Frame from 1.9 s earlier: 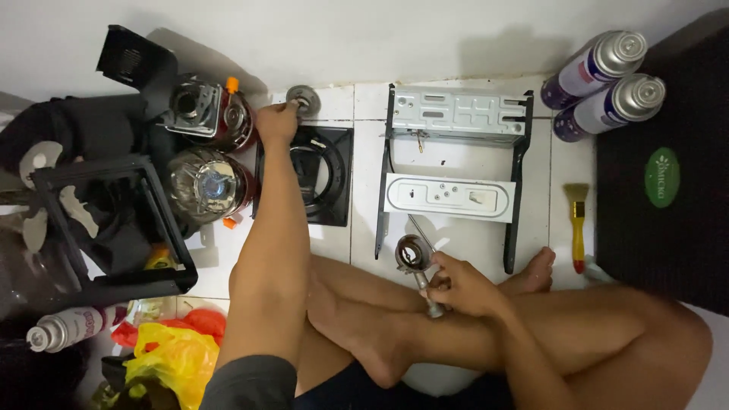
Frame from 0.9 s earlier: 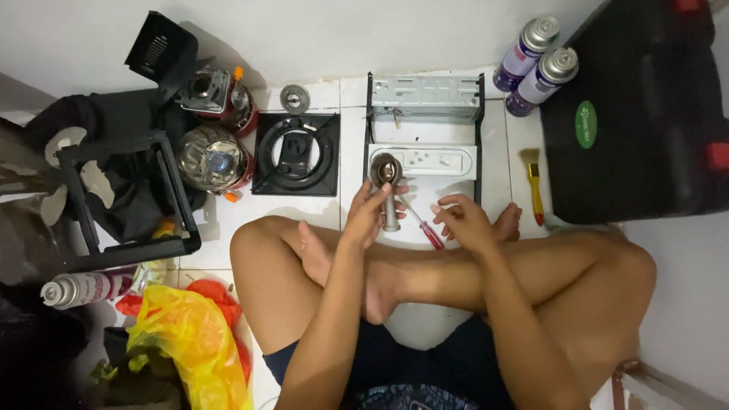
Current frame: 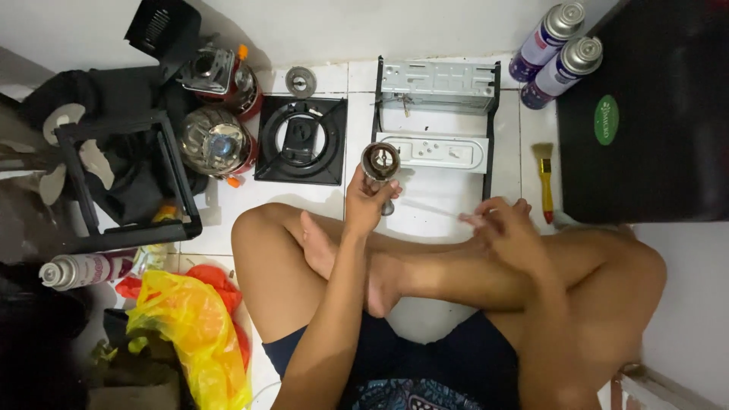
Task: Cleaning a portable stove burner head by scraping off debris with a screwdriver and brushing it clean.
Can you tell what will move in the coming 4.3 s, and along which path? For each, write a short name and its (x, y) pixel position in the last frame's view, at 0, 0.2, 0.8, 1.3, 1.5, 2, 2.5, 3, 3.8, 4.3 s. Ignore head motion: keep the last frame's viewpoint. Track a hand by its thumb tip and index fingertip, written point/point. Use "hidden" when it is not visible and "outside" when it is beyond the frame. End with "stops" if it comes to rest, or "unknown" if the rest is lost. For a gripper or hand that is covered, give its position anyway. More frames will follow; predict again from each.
metal burner head with tube: (380, 166) (392, 164) (401, 167) (407, 166) (408, 168) (419, 176) (421, 178) (420, 177) (413, 175) (405, 175)
red-handled screwdriver: (458, 216) (509, 202) (455, 213) (463, 205) (469, 199) (470, 190) (460, 198) (464, 184) (452, 201) (443, 208)
left hand: (395, 183)/(380, 159) (398, 186)/(383, 154) (405, 185)/(390, 157) (410, 188)/(392, 162) (412, 191)/(395, 163) (418, 197)/(405, 167) (414, 199)/(407, 170) (412, 197)/(407, 170) (411, 193)/(402, 164) (409, 190)/(396, 163)
right hand: (477, 220)/(475, 215) (528, 218)/(535, 203) (464, 223)/(468, 213) (467, 209)/(477, 196) (471, 206)/(481, 194) (474, 191)/(479, 189) (459, 193)/(464, 188) (463, 185)/(467, 177) (456, 197)/(458, 193) (446, 211)/(446, 204)

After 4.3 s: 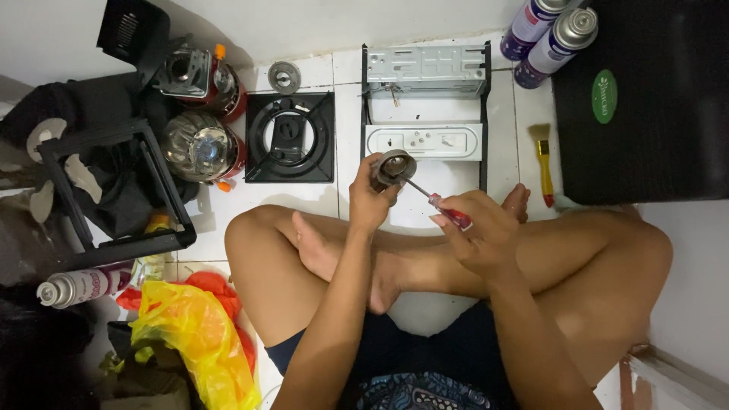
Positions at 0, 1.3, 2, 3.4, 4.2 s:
red-handled screwdriver: (436, 202) (424, 213) (423, 214) (440, 204) (451, 202)
right hand: (435, 208)/(434, 201) (421, 235)/(425, 220) (422, 234)/(426, 220) (434, 222)/(438, 212) (444, 215)/(453, 210)

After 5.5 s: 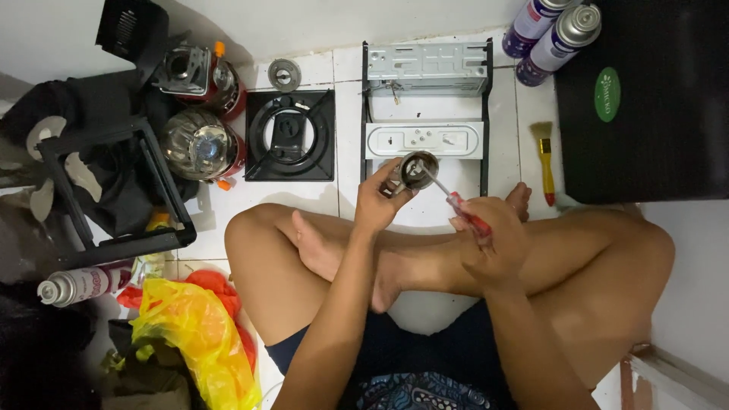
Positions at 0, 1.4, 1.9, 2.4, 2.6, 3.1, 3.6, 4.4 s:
metal burner head with tube: (416, 172) (408, 169) (404, 169) (401, 163) stops
red-handled screwdriver: (454, 199) (418, 212) (430, 209) (424, 209) (432, 206) (420, 207) (417, 208) (424, 207)
left hand: (410, 192)/(403, 163) (417, 186)/(402, 163) (411, 187)/(398, 163) (406, 185)/(393, 162) (403, 182)/(394, 164) (405, 181)/(393, 163) (411, 183)/(396, 161) (404, 181)/(389, 155)
right hand: (454, 218)/(462, 206) (413, 231)/(409, 220) (424, 224)/(426, 213) (420, 223)/(420, 220) (431, 219)/(435, 224) (418, 230)/(418, 212) (420, 227)/(411, 212) (431, 226)/(424, 215)

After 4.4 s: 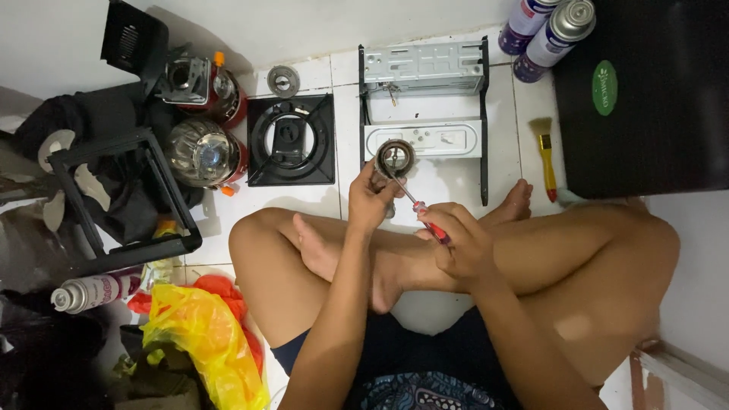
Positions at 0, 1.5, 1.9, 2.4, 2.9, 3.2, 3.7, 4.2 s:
metal burner head with tube: (394, 161) (390, 161) (391, 163) (390, 161) (399, 166) (395, 162) (391, 170) (384, 175)
red-handled screwdriver: (419, 207) (413, 212) (418, 213) (414, 215) (412, 214) (403, 212) (389, 223) (385, 226)
left hand: (403, 182)/(387, 156) (399, 180)/(382, 155) (399, 183)/(380, 156) (399, 180)/(379, 155) (404, 186)/(392, 163) (403, 185)/(382, 157) (410, 184)/(386, 165) (412, 182)/(380, 175)
right hand: (426, 226)/(419, 215) (412, 231)/(408, 221) (419, 230)/(415, 221) (413, 236)/(412, 223) (408, 237)/(407, 222) (399, 230)/(394, 220) (381, 242)/(373, 234) (380, 244)/(372, 242)

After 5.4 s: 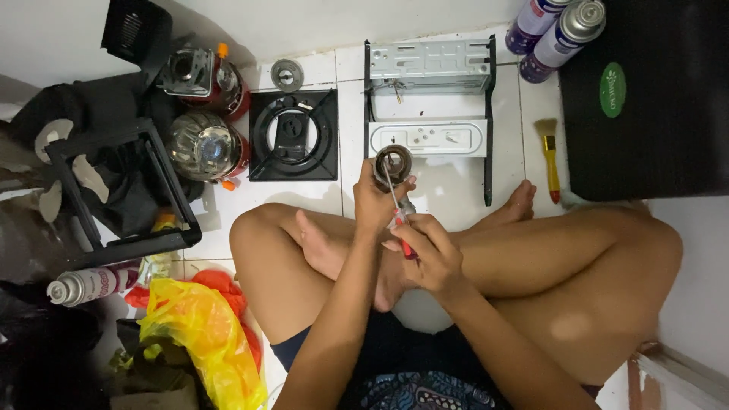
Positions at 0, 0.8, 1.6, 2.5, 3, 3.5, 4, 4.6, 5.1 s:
metal burner head with tube: (393, 169) (391, 168) (390, 163) (403, 172) (399, 166) (387, 168) (379, 166) (378, 168) (389, 174)
red-handled screwdriver: (400, 215) (400, 219) (405, 216) (405, 220) (444, 200) (406, 227) (404, 218) (426, 208) (453, 196)
left hand: (416, 178)/(391, 171) (410, 181)/(382, 160) (404, 181)/(386, 157) (406, 188)/(393, 155) (400, 186)/(391, 155) (404, 179)/(383, 155) (393, 183)/(380, 170) (395, 180)/(381, 168) (402, 187)/(393, 172)
right hand: (389, 232)/(388, 226) (398, 233)/(393, 226) (405, 233)/(399, 225) (400, 236)/(397, 230) (448, 203)/(448, 200) (398, 243)/(393, 241) (396, 233)/(392, 232) (431, 223)/(428, 219) (473, 209)/(468, 201)

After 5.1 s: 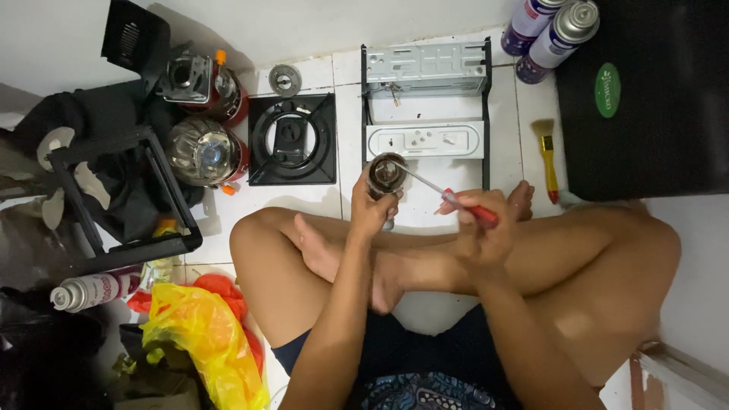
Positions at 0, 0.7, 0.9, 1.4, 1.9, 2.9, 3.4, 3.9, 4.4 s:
metal burner head with tube: (386, 177) (397, 181) (399, 180) (399, 181) (418, 195) (391, 170) (390, 168) (395, 169) (397, 170)
red-handled screwdriver: (449, 197) (476, 188) (467, 190) (471, 190) (482, 162) (434, 217) (440, 213) (409, 224) (404, 228)
left hand: (399, 189)/(389, 175) (404, 199)/(402, 170) (404, 199)/(403, 170) (405, 200)/(403, 172) (416, 220)/(423, 195) (398, 187)/(396, 164) (400, 188)/(395, 169) stops
right hand: (469, 210)/(464, 202) (505, 194)/(494, 187) (497, 196)/(485, 188) (499, 197)/(490, 190) (511, 140)/(497, 152) (437, 237)/(437, 223) (452, 225)/(452, 217) (410, 246)/(406, 233) (396, 253)/(395, 234)

